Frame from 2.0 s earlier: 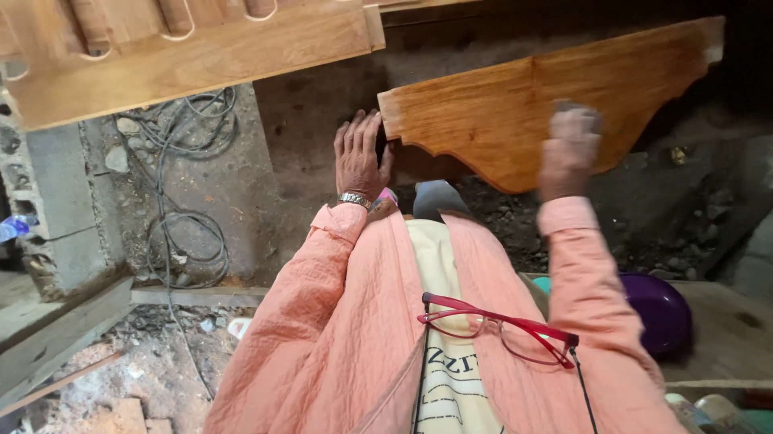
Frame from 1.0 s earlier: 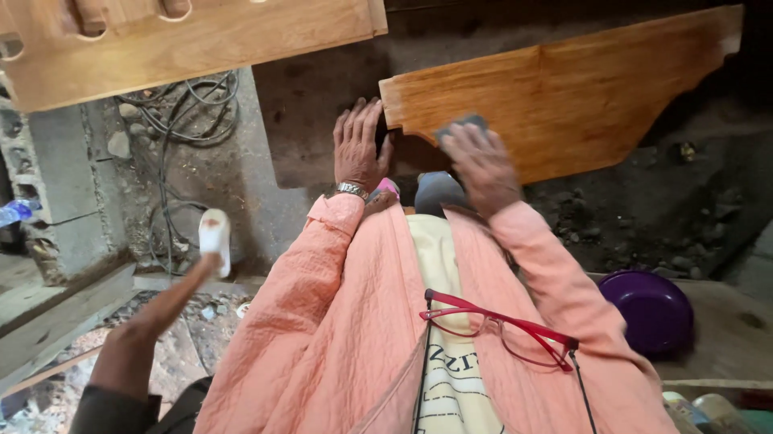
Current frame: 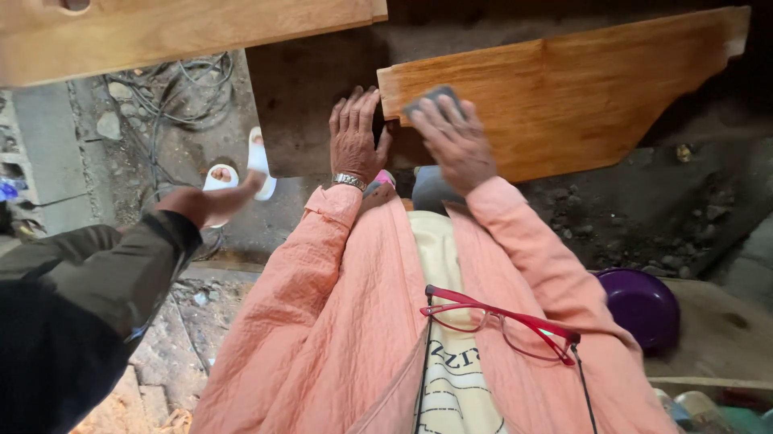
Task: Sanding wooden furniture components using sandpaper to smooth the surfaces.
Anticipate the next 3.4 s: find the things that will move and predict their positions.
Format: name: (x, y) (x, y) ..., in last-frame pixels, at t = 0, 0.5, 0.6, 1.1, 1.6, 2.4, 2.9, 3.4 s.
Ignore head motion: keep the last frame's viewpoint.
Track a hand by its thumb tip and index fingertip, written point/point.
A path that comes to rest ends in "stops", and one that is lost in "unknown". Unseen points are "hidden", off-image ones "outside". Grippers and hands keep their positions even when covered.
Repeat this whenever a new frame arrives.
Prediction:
gray sandpaper piece: (431, 102) (648, 89) (598, 93) (644, 124) (622, 124) (637, 86) (618, 104) (481, 136)
left hand: (387, 128)/(377, 89) (389, 124)/(389, 95) (391, 123)/(390, 93) (393, 125)/(392, 92) (388, 127)/(384, 92) (389, 127)/(377, 87) (404, 126)/(386, 86) (416, 128)/(391, 86)
right hand: (428, 142)/(417, 118) (622, 115)/(632, 88) (587, 115)/(595, 90) (615, 147)/(626, 123) (589, 153)/(604, 128) (610, 117)/(620, 85) (610, 137)/(611, 108) (481, 159)/(471, 132)

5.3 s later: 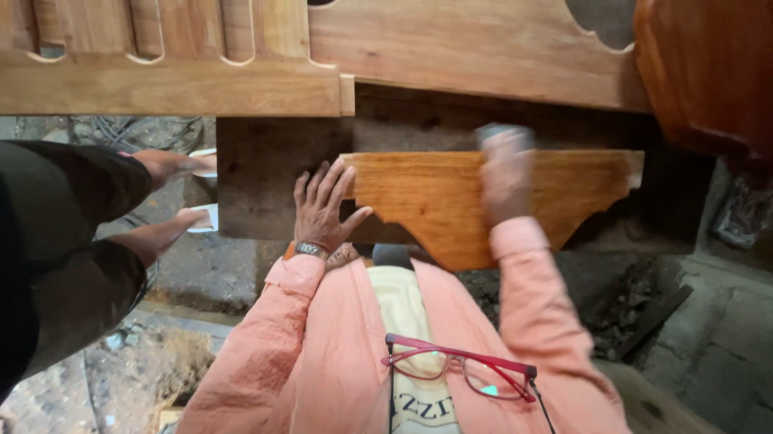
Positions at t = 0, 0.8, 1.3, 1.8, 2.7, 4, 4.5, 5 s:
gray sandpaper piece: (504, 136) (489, 163) (532, 161) (592, 161) (459, 168) (453, 133) (623, 155) (453, 155)
small shaped golden wooden board: (473, 203) (470, 194) (490, 195) (493, 199) (511, 193) (502, 192) (494, 193) (503, 197)
right hand: (500, 160)/(504, 141) (484, 190)/(485, 166) (541, 189)/(546, 164) (579, 177)/(587, 154) (467, 189)/(460, 168) (462, 151)/(472, 137) (598, 170)/(608, 150) (451, 180)/(438, 159)

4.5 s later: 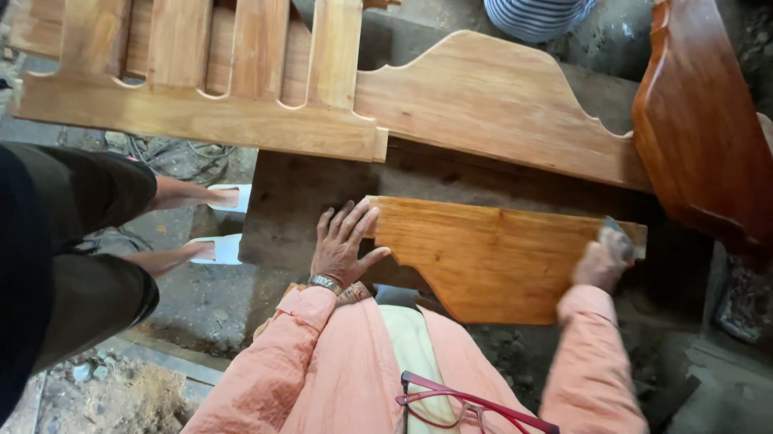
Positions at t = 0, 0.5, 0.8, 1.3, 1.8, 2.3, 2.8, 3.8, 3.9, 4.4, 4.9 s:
gray sandpaper piece: (616, 237) (462, 219) (545, 219) (529, 216) (423, 219) (511, 222) (574, 263) (439, 277) (490, 268) (441, 259) (555, 235)
small shaped golden wooden board: (499, 257) (508, 262) (495, 261) (494, 262) (498, 259) (479, 259) (493, 262) (498, 261) (499, 251) (467, 242) (450, 250)
left hand: (388, 252)/(376, 214) (390, 253)/(375, 212) (393, 253)/(369, 207) (393, 253)/(374, 208) (403, 229)/(408, 201) (417, 279)/(423, 211) (412, 278)/(429, 213) (401, 274)/(428, 210) (401, 273)/(428, 210) (367, 263)/(392, 200) (382, 284)/(389, 205)
right hand: (594, 250)/(602, 232) (458, 242)/(448, 222) (531, 237)/(536, 223) (511, 233)/(515, 219) (430, 248)/(422, 225) (495, 256)/(495, 230) (554, 273)/(562, 255) (440, 303)/(432, 279) (494, 294)/(487, 273) (448, 288)/(442, 263) (535, 253)/(542, 232)

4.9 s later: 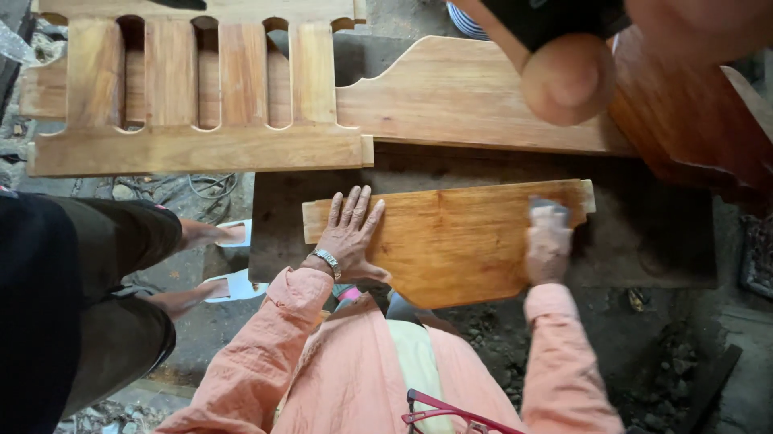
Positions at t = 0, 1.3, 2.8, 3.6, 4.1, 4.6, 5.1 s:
gray sandpaper piece: (548, 210) (582, 189) (550, 182) (480, 190) (571, 194) (509, 219) (432, 242)
small shaped golden wooden board: (447, 239) (445, 237) (445, 241) (442, 240) (444, 241) (444, 241) (461, 232)
left hand: (386, 282)/(381, 204) (419, 238)/(399, 195) (414, 237)/(396, 198) (407, 230)/(397, 197) stops
right hand: (533, 231)/(536, 210) (566, 203)/(573, 186) (531, 196)/(531, 197) (479, 219)/(470, 196) (551, 203)/(561, 190) (506, 246)/(500, 224) (439, 258)/(431, 238)

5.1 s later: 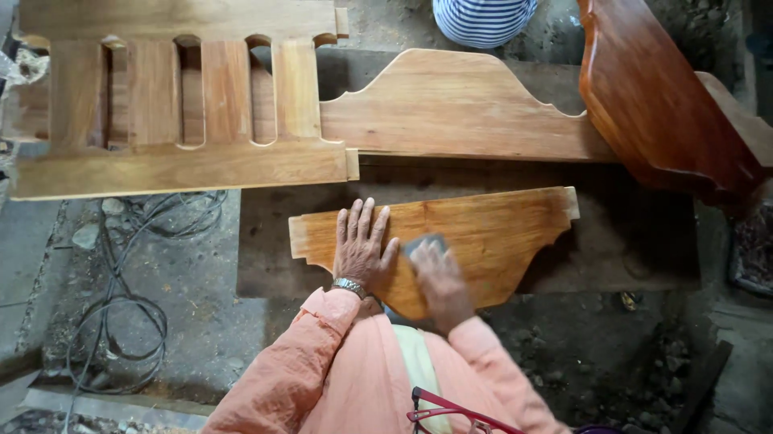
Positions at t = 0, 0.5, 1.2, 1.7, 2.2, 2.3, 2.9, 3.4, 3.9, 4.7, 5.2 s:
gray sandpaper piece: (424, 248) (528, 207) (548, 197) (532, 212) (428, 239) (488, 230) (427, 222) (464, 197) (568, 202) (551, 187) (444, 202)
small shaped golden wooden board: (452, 239) (435, 246) (434, 248) (435, 246) (458, 239) (432, 249) (461, 236) (431, 246) (436, 244) (437, 250) (425, 249)
left hand: (398, 240)/(387, 209) (399, 237)/(388, 208) (397, 238)/(387, 206) (395, 236)/(388, 207) (394, 239)/(386, 210) (394, 239)/(387, 210) (394, 236)/(386, 207) (396, 236)/(388, 207) (360, 230)/(350, 202) (357, 220)/(344, 201) (351, 219)/(343, 201)
right hand: (431, 265)/(423, 244) (517, 225)/(515, 205) (539, 218)/(540, 205) (526, 230)/(526, 205) (420, 271)/(411, 250) (487, 256)/(478, 233) (423, 248)/(417, 226) (466, 219)/(467, 200) (545, 212)/(562, 198) (531, 199)/(538, 185) (485, 215)/(486, 200)

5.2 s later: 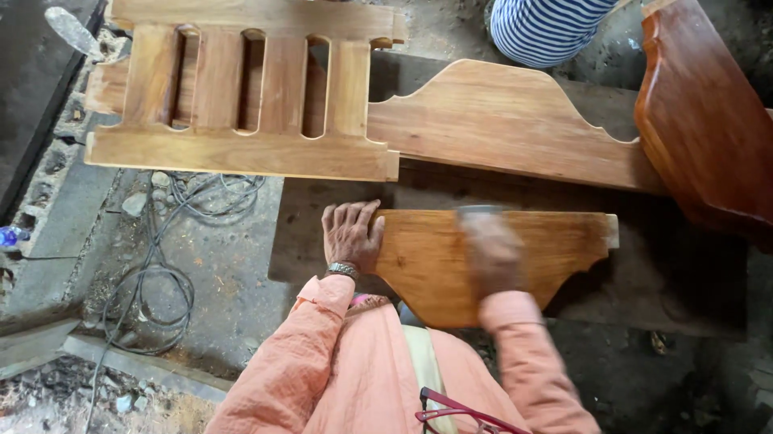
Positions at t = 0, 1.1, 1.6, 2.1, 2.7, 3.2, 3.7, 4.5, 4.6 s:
gray sandpaper piece: (478, 216) (569, 207) (565, 202) (427, 244) (477, 239) (603, 244) (526, 280) (539, 289) (499, 287)
small shaped golden wooden board: (454, 260) (461, 262) (462, 261) (479, 258) (451, 260) (462, 261) (458, 254) stops
right hand: (519, 233)/(522, 219) (563, 225)/(564, 214) (542, 228)/(540, 210) (431, 269)/(420, 251) (492, 253)/(491, 236) (572, 261)/(579, 243) (512, 301)/(513, 277) (517, 309)/(522, 288) (482, 306)/(483, 286)

